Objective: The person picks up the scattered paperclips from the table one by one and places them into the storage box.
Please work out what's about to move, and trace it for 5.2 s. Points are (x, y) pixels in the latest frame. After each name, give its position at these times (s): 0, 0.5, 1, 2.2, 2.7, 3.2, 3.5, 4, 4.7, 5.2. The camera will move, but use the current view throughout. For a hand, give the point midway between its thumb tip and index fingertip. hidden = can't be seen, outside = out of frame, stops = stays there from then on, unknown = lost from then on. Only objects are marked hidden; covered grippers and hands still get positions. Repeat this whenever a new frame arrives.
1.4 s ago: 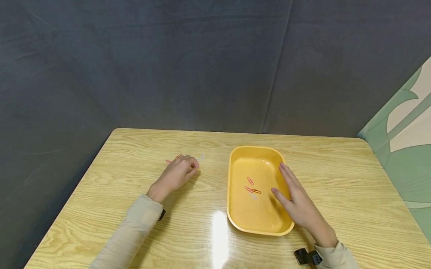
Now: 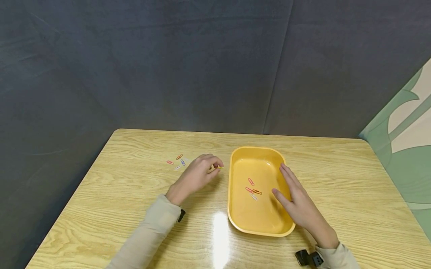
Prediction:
yellow paperclip: (220, 168) (229, 170) (240, 172) (254, 178) (257, 181) (257, 184) stops
left hand: (226, 169) (234, 170) (245, 171) (261, 178) (262, 181) (262, 183) (261, 183) (262, 182) (257, 173) (247, 166)

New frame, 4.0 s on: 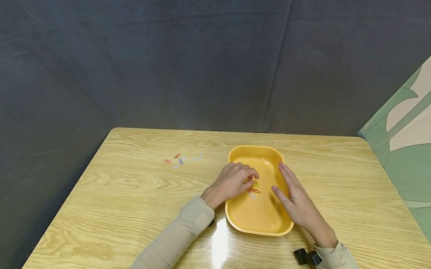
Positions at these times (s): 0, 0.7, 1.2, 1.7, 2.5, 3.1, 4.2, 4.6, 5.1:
left hand: (261, 181) (256, 173) (245, 165) (236, 161) (218, 160) (207, 159) (201, 162) stops

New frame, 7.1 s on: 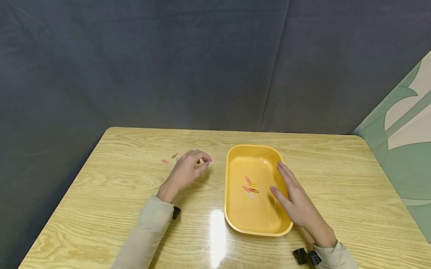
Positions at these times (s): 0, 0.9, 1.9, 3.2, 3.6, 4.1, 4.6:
white paperclip: (210, 162) (242, 182) (252, 196) (248, 202) stops
left hand: (215, 164) (247, 182) (257, 196) (258, 194) (249, 179) (234, 167) (220, 158)

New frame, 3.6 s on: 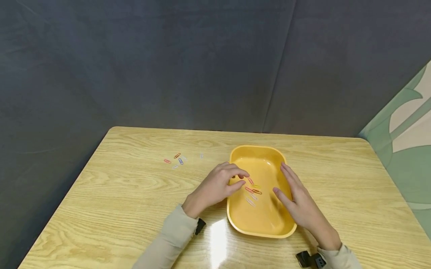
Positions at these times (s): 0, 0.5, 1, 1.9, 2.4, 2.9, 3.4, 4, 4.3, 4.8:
left hand: (252, 180) (237, 167) (223, 158) (212, 152) (208, 156) (205, 158) (204, 161) (205, 161) (205, 163) (208, 163)

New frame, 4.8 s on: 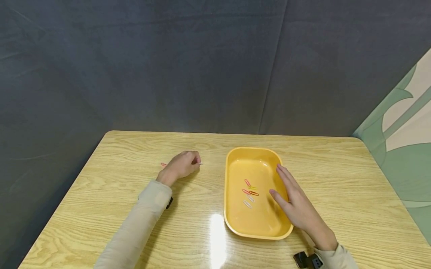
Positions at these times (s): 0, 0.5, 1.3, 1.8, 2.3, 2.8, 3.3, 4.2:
pale pinkish-white paperclip: (201, 164) (206, 162) (217, 162) (229, 166) (239, 172) (247, 177) (251, 181) (251, 185)
left hand: (204, 165) (211, 164) (221, 163) (233, 168) (243, 173) (251, 177) (255, 182) (255, 186)

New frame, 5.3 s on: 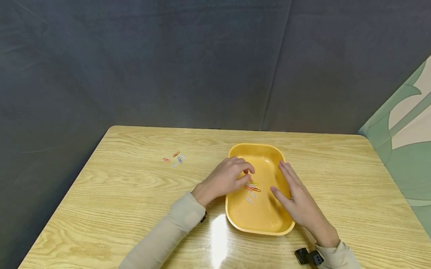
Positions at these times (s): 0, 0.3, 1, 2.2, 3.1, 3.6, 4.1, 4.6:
left hand: (256, 176) (251, 173) (235, 167) (203, 164) (186, 166) (180, 168) (180, 171) (180, 175)

